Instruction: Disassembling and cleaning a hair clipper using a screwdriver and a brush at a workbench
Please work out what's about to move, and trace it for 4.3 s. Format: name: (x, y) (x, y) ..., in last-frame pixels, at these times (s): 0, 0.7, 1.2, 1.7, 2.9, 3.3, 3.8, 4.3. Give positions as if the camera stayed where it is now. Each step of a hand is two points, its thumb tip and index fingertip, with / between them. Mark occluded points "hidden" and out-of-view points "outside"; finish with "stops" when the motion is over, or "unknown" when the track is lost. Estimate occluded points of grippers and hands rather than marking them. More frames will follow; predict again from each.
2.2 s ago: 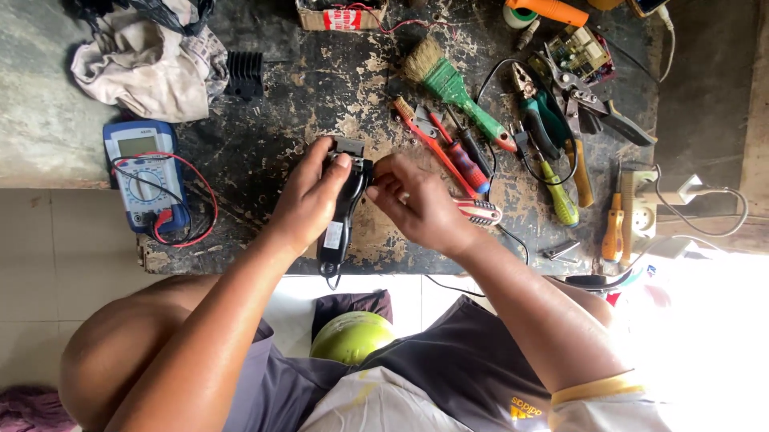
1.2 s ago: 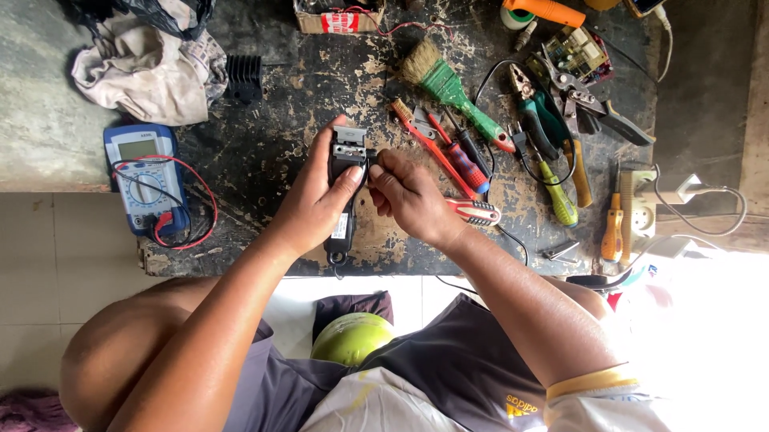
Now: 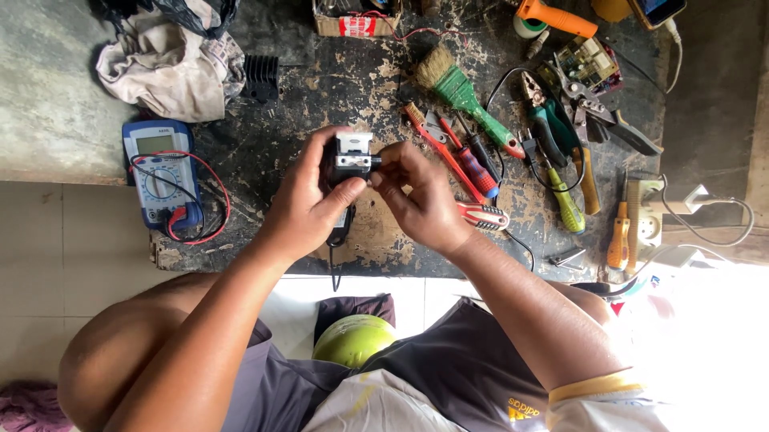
black hair clipper: (346, 178) (340, 189) (360, 181) (354, 174) (346, 180) (337, 207) stops
left hand: (361, 172)/(354, 122) (314, 140)/(369, 120) (364, 162)/(358, 130) (355, 172)/(352, 137) (358, 178)/(356, 143) (325, 163)/(344, 153) (326, 158)/(343, 155) (328, 161)/(350, 161)
right hand: (374, 177)/(374, 169) (351, 212)/(369, 171) (387, 171)/(389, 192) (382, 179)/(378, 202) (378, 190)/(377, 186) (372, 191)/(371, 182) (371, 186)/(366, 198) (371, 189)/(370, 185)

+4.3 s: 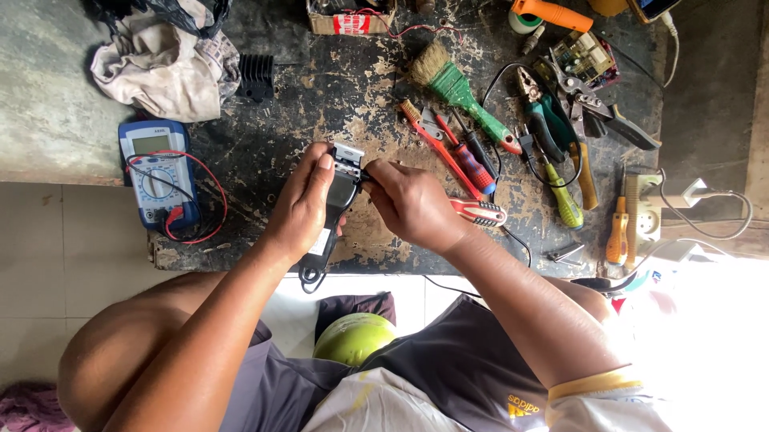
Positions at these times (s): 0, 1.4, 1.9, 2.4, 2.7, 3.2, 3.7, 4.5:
black hair clipper: (333, 206) (333, 203) (330, 215) (331, 215) (336, 203) (342, 195) (349, 194) (343, 187)
left hand: (324, 158)/(346, 158) (330, 173)/(349, 152) (342, 165)/(353, 174) (316, 156)/(354, 187) (329, 158)/(349, 166) (318, 163)/(342, 172) (324, 159)/(343, 165) (311, 175)/(334, 160)
right hand: (367, 185)/(367, 182) (370, 189)/(374, 187) (363, 205)/(370, 192) (355, 215)/(364, 202) (346, 212)/(357, 213) (350, 214)/(361, 220) (362, 197)/(366, 220) (369, 202)/(370, 193)

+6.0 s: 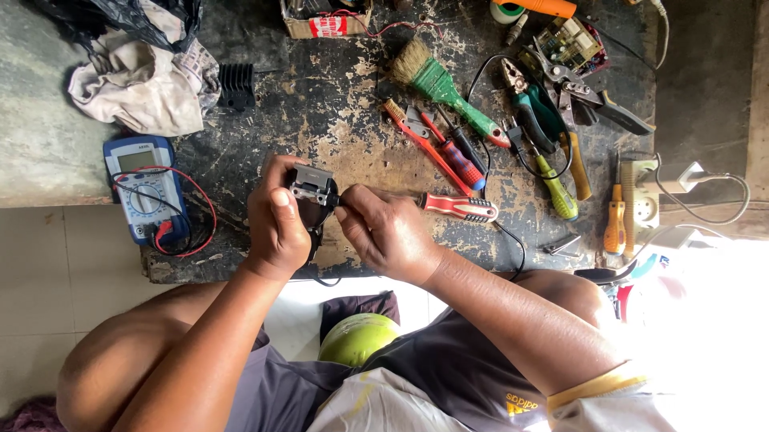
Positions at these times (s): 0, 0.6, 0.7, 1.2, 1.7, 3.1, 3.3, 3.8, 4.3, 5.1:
red screwdriver with blue-capped handle: (454, 157) (454, 157) (454, 157) (454, 157) (454, 157) (444, 122) (443, 118) (376, 186) (385, 189) (371, 188)
left hand: (272, 192)/(308, 169) (280, 186)/(316, 178) (282, 183)/(314, 179) (284, 176)/(312, 173) (280, 174)/(312, 180) (293, 168)/(317, 176) (296, 170)/(312, 175) (308, 166)/(318, 155) (308, 164)/(322, 152) (302, 171)/(308, 165)
right hand: (341, 212)/(346, 216) (343, 208)/(349, 224) (343, 204)/(349, 222) (346, 202)/(346, 199) (345, 203)/(342, 200) (437, 157)/(443, 142) (437, 149)/(434, 140) (383, 196)/(372, 188) (385, 199)/(375, 192) (385, 187)/(379, 188)

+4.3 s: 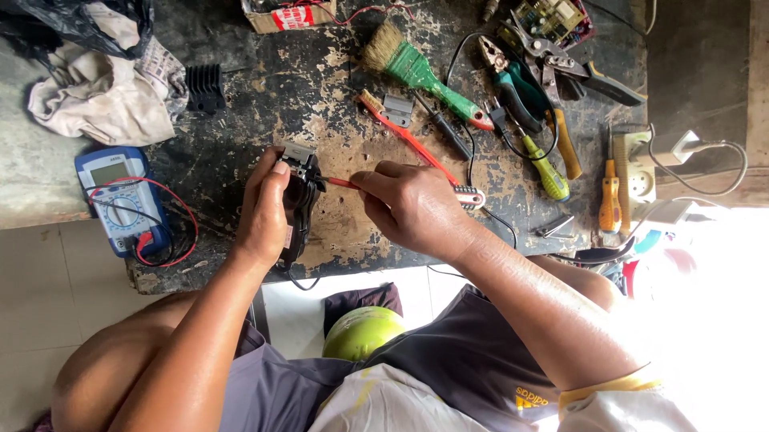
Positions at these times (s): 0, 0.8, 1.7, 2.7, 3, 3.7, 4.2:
black hair clipper: (298, 203) (296, 202) (298, 204) (293, 191) (283, 184) (291, 181) (291, 184)
red screwdriver with blue-capped handle: (353, 185) (342, 184) (326, 182) (336, 178) (331, 190) (316, 192) (321, 195)
left hand: (283, 163)/(299, 149) (278, 171)/(286, 163) (301, 184)/(301, 164) (281, 181)/(293, 161) (270, 176)/(277, 156) (288, 177)/(282, 161) (308, 195)/(284, 163)
right hand: (362, 193)/(353, 187) (363, 181)/(358, 182) (329, 192)/(330, 179) (324, 183)/(328, 202) (321, 202)/(329, 189) (327, 200)/(323, 199) (331, 202)/(325, 204)

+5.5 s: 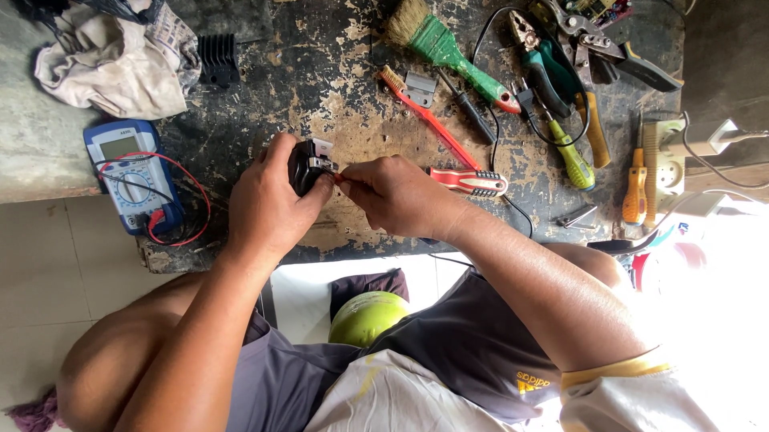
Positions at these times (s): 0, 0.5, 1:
red screwdriver with blue-capped handle: (342, 179) (382, 212) (337, 179)
right hand: (346, 182)/(351, 203) (347, 189)/(342, 212) (360, 190)/(356, 189)

